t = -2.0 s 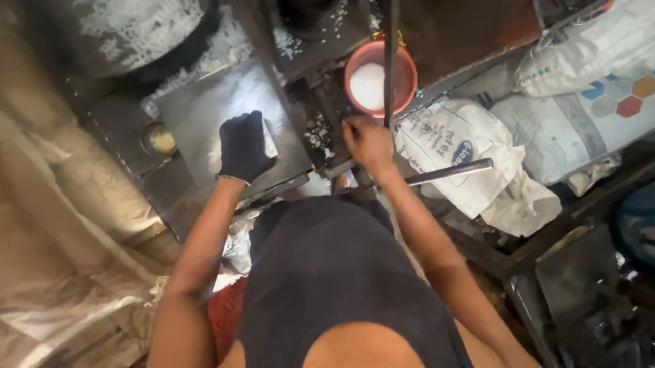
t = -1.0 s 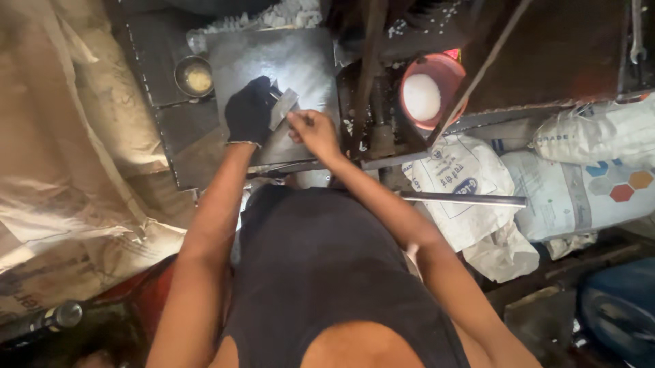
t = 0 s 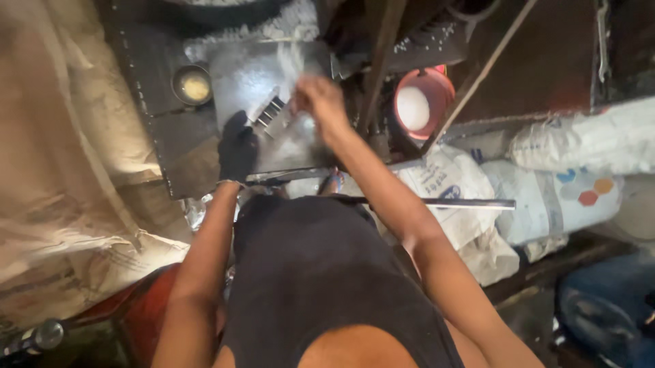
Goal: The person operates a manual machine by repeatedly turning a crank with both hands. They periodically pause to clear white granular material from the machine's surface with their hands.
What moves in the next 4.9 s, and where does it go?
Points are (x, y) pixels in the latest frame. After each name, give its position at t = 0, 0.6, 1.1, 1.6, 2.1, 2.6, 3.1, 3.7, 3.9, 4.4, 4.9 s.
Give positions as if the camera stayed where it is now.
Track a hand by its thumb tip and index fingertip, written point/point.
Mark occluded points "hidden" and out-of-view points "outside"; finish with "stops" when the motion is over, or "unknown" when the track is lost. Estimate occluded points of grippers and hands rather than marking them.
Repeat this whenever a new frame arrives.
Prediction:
steel mold block with guide pins: (271, 118) (269, 114) (282, 117) (282, 117) (282, 117) (281, 108) (318, 82) (342, 56) hidden hidden hidden
flat steel mold half: hidden hidden hidden hidden (306, 138) (297, 120) (326, 90) (345, 65) hidden hidden hidden
steel crank bar: (425, 202) (425, 202) (425, 202) (425, 202) (425, 202) (425, 202) (425, 202) (425, 202) (425, 202) (425, 202) (368, 204)
left hand: (253, 134)/(242, 114) (276, 122)/(264, 114) (318, 146)/(317, 138) (341, 90)/(340, 79) (295, 154)/(286, 139) (278, 127)/(268, 102) (320, 109)/(308, 75) (348, 78)/(336, 58) (358, 77)/(348, 53) (311, 102)/(315, 97) (307, 153)/(308, 150)
right hand: (302, 83)/(298, 82) (280, 96)/(274, 91) (371, 142)/(373, 139) (397, 138)/(400, 136) (318, 151)/(333, 122) (291, 120)/(305, 108) (398, 132)/(399, 130) (393, 128)/(395, 134) (392, 129)/(394, 136) (404, 166)/(408, 163) (377, 185)/(374, 186)

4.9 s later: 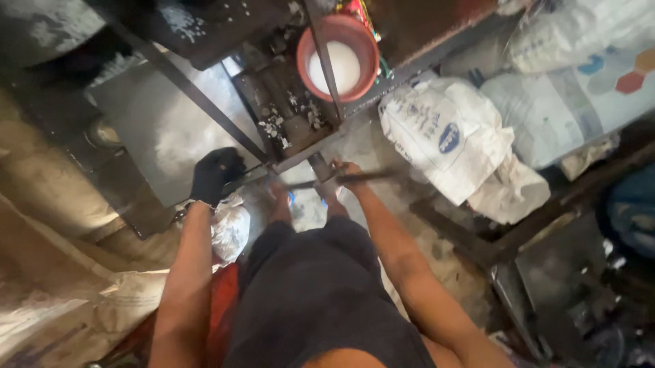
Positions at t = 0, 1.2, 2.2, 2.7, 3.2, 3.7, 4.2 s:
left hand: (232, 157)/(236, 152) (264, 177)/(266, 158) (275, 117)/(283, 117) (276, 114)/(285, 119) stops
right hand: (336, 159)/(336, 159) (439, 87)/(436, 104) outside outside outside outside outside

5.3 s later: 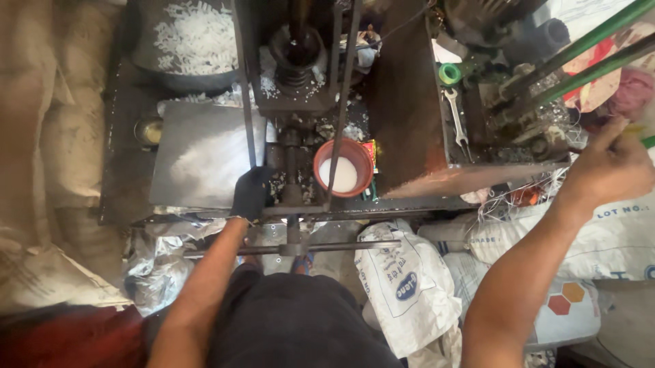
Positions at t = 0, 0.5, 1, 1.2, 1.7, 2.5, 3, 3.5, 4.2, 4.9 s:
green machine lever: (592, 61) (589, 61) hidden hidden hidden (539, 29) stops
handful of white plastic granules: hidden hidden hidden hidden (345, 159) (379, 105) (333, 28) hidden hidden hidden
left hand: (269, 171)/(272, 169) (265, 164)/(272, 164) (268, 167)/(274, 168) (270, 171)/(275, 168) (271, 161)/(276, 163) (272, 168)/(277, 166) (276, 170)/(279, 178) (277, 170)/(278, 180) (267, 170)/(271, 167) (253, 203)/(251, 202)
right hand: (619, 126)/(610, 137) (637, 117)/(629, 119) (367, 153)/(370, 149) (342, 167)/(347, 161) (335, 152)/(336, 162) (391, 81)/(384, 96) outside/(357, 0) outside (356, 141)/(354, 130) (389, 189)/(390, 184)

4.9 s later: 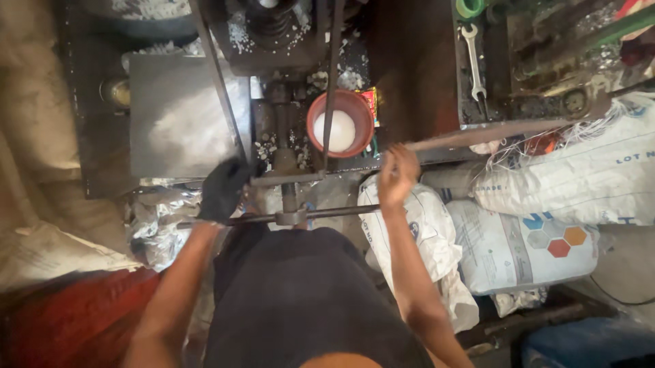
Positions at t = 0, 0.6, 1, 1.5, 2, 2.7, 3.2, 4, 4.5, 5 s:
steel mold block with guide pins: hidden hidden hidden hidden hidden hidden (181, 102) (166, 115) stops
flat steel mold half: hidden hidden hidden hidden hidden hidden (185, 110) (182, 129) (208, 118) hidden
steel crank bar: (293, 218) (297, 214) (315, 214) (300, 212) (332, 221) stops
left hand: (245, 174)/(243, 171) (227, 220)/(213, 215) (238, 211)/(234, 206) (218, 172)/(225, 167) (203, 146)/(207, 141) (258, 97)/(254, 83) (179, 119)/(161, 92) (143, 170)/(147, 158) (209, 126)/(210, 119) (251, 90)/(252, 83)
right hand: (389, 156)/(390, 150) (419, 188)/(409, 197) (426, 201)/(406, 218) (173, 213)/(181, 211) (244, 148)/(238, 154) (307, 93)/(301, 94) (273, 117)/(276, 114) (171, 148)/(197, 107) (230, 146)/(234, 139) (276, 137)/(281, 135)

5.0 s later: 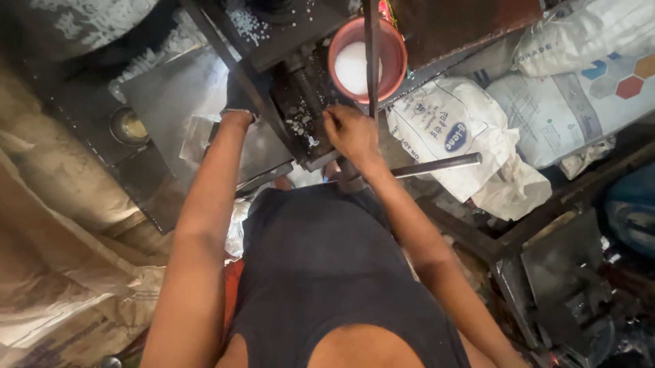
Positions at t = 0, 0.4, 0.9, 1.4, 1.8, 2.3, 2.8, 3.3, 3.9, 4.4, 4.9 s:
steel mold block with guide pins: (200, 140) (203, 131) (214, 142) (243, 130) (267, 136) (205, 140) (203, 138) (202, 133) (200, 132) (190, 144) (199, 140)
white molded plastic piece: hidden hidden hidden hidden hidden hidden hidden (233, 141) (130, 27) hidden hidden
left hand: (266, 69)/(263, 60) (217, 127)/(201, 103) (214, 142)/(210, 125) (254, 153)/(229, 107) (279, 145)/(258, 121) (212, 157)/(187, 109) (173, 127)/(181, 122) (179, 127)/(176, 120) (209, 169)/(177, 148) (207, 154)/(176, 144) (230, 160)/(224, 161)
right hand: (326, 113)/(329, 108) (318, 118)/(321, 113) (323, 112)/(327, 108) (329, 112)/(333, 111) (334, 109)/(336, 110) (300, 136)/(301, 129) (218, 140)/(223, 146) (248, 146)/(249, 151) (164, 62)/(163, 54) (197, 125)/(176, 121) (233, 164)/(230, 157)

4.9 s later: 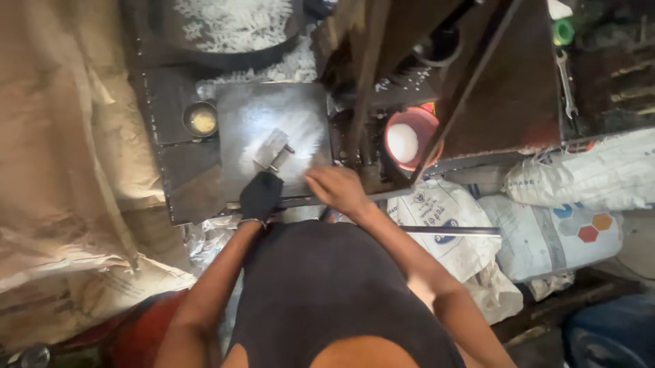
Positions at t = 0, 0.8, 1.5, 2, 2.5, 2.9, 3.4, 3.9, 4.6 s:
steel mold block with guide pins: (273, 151) (273, 151) (263, 148) (280, 142) (327, 97) (335, 90) (346, 85) hidden hidden
flat steel mold half: hidden (326, 130) (285, 158) (290, 148) (333, 105) (340, 99) (349, 95) hidden hidden
steel crank bar: (412, 230) (412, 230) (412, 230) (412, 230) (412, 230) (412, 230) (412, 230) (412, 230) (378, 225)
left hand: (283, 179)/(276, 178) (330, 131)/(325, 121) (249, 166)/(243, 154) (290, 158)/(268, 139) (328, 114)/(320, 92) (340, 109)/(327, 88) (350, 99)/(341, 87) (305, 138)/(309, 134) (307, 233)/(317, 224)
right hand: (311, 178)/(312, 171) (380, 166)/(381, 164) (276, 163)/(292, 144) (357, 174)/(356, 170) (388, 156)/(389, 155) (386, 155)/(388, 155) (385, 154)/(386, 153) (400, 183)/(403, 180) (403, 208)/(385, 209)

